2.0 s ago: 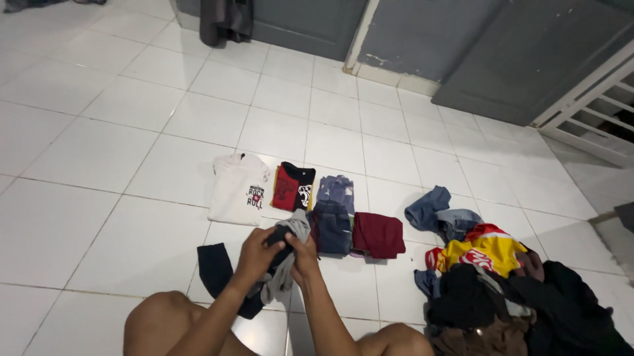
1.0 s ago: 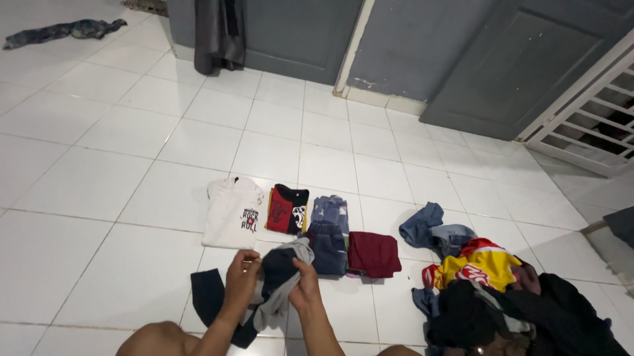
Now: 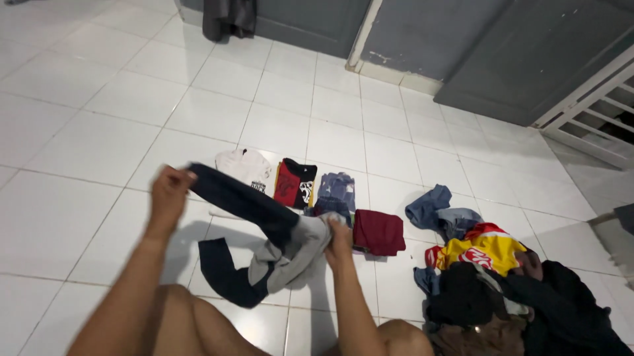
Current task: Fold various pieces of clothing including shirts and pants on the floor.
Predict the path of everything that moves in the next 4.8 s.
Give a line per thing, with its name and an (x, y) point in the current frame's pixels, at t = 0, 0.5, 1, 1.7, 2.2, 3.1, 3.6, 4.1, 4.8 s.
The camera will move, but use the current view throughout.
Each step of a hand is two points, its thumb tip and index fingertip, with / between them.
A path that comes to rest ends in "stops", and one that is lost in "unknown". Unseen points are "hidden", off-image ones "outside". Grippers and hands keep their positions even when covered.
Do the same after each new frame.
gray shirt with navy sleeves: (285, 247) (279, 232) (274, 240) (244, 193) (230, 188) (231, 244) (230, 256) (226, 222) (230, 254)
left hand: (193, 174)/(185, 181) (132, 160)/(127, 163) (256, 245)/(262, 255) (182, 160)/(185, 145) (164, 145)/(167, 142) (177, 221)/(175, 223) (183, 217)/(176, 237) (171, 198)/(178, 204) (200, 233)/(188, 242)
right hand: (331, 219)/(327, 216) (335, 198)/(328, 203) (317, 200)/(304, 204) (337, 172)/(333, 180) (322, 155)/(324, 168) (273, 232)/(280, 233) (257, 205)/(266, 204) (276, 179)/(276, 181) (265, 240)/(278, 245)

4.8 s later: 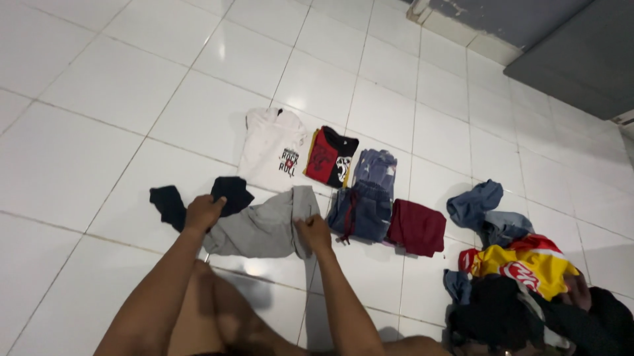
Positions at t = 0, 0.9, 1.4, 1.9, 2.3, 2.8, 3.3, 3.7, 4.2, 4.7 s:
gray shirt with navy sleeves: (256, 227) (256, 218) (246, 214) (256, 190) (247, 185) (237, 193) (241, 218) (241, 215) stops
left hand: (227, 200)/(212, 206) (185, 186)/(192, 189) (153, 176)/(156, 171) (202, 114)/(187, 100) (197, 225)/(182, 211) (151, 242)/(135, 244) (173, 254)/(153, 257) (179, 263)/(161, 268) (180, 241)/(165, 245) (168, 235)/(157, 245)
right hand: (294, 219)/(307, 225) (329, 206)/(332, 206) (344, 197)/(343, 192) (347, 156)/(357, 147) (295, 241)/(310, 234) (315, 219)/(320, 218) (307, 259)/(323, 253) (301, 267)/(312, 256) (291, 268)/(300, 261) (302, 271)/(307, 265)

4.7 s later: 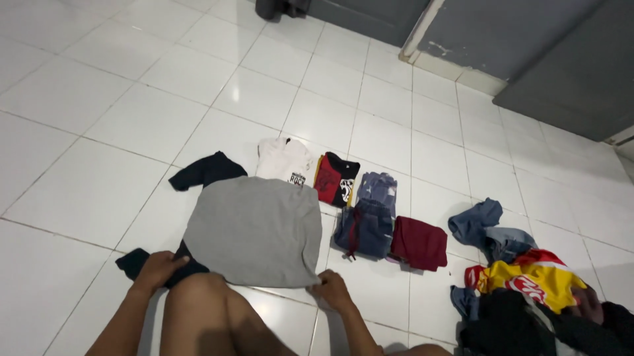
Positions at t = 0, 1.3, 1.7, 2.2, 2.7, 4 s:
gray shirt with navy sleeves: (253, 230) (251, 231) (259, 204) (241, 98) (264, 201) (262, 221)
left hand: (188, 253)/(177, 263) (177, 252)/(176, 250) (194, 173)/(196, 170) (169, 102)/(167, 102) (200, 251)/(203, 248) (197, 269)/(183, 279)
right hand: (311, 287)/(315, 282) (316, 278)/(314, 271) (331, 204)/(336, 199) (368, 139)/(367, 136) (324, 243)/(321, 240) (329, 273)/(327, 266)

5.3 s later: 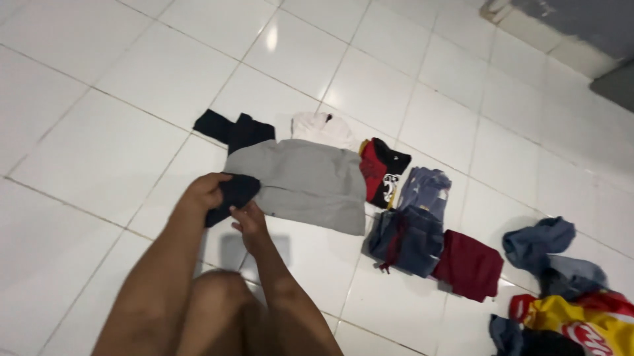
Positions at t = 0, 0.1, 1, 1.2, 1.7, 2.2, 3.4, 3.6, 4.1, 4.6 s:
left hand: (228, 177)/(234, 180) (230, 175)/(234, 176) (229, 198)/(222, 184) (230, 201)/(228, 183) (222, 204)/(217, 197) (213, 190)/(214, 192) (213, 198)/(206, 187) (220, 196)/(218, 197) (222, 194)/(223, 201) (211, 199)/(210, 192)
right hand: (233, 207)/(235, 201) (228, 208)/(229, 207) (330, 202)/(333, 189) (329, 195)/(336, 185) (335, 200)/(348, 192) (318, 199)/(322, 188) (312, 196)/(315, 190) stops

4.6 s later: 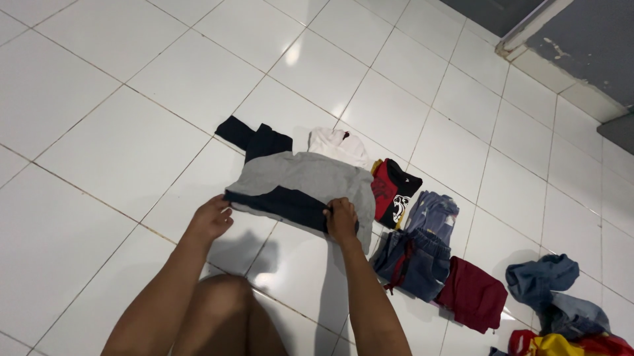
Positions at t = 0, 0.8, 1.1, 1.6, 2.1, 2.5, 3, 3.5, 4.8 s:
left hand: (228, 201)/(228, 195) (231, 196)/(224, 189) (235, 204)/(231, 193) (215, 205)/(217, 202) (235, 219)/(227, 209) (223, 211)/(219, 215) (235, 217)/(233, 198) (265, 242)/(264, 206) (249, 136)/(250, 132)
right hand: (324, 210)/(327, 206) (325, 213)/(329, 203) (321, 234)/(330, 212) (350, 243)/(350, 237) (350, 243)/(350, 238) (351, 243)/(350, 238) (332, 241)/(339, 223) (311, 231)/(317, 208) (361, 175)/(364, 174)

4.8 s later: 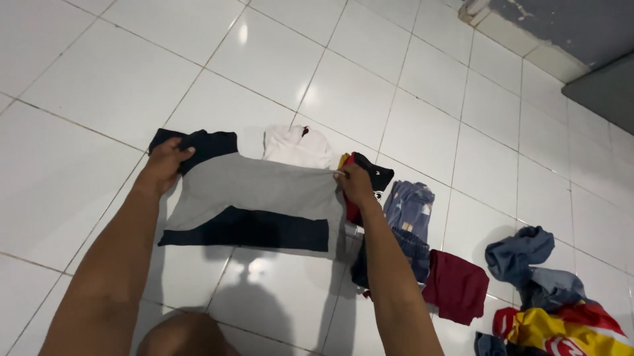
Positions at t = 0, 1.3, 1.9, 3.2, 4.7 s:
gray shirt with navy sleeves: (256, 201) (257, 221) (260, 218) (253, 244) (246, 254)
left hand: (193, 148)/(194, 142) (183, 207)/(186, 200) (202, 131)/(178, 149) (158, 215)/(175, 228) (191, 290)/(201, 284)
right hand: (334, 175)/(337, 173) (326, 233)/(332, 230) (277, 235)/(283, 209) (184, 245)/(174, 226) (200, 334)/(197, 324)

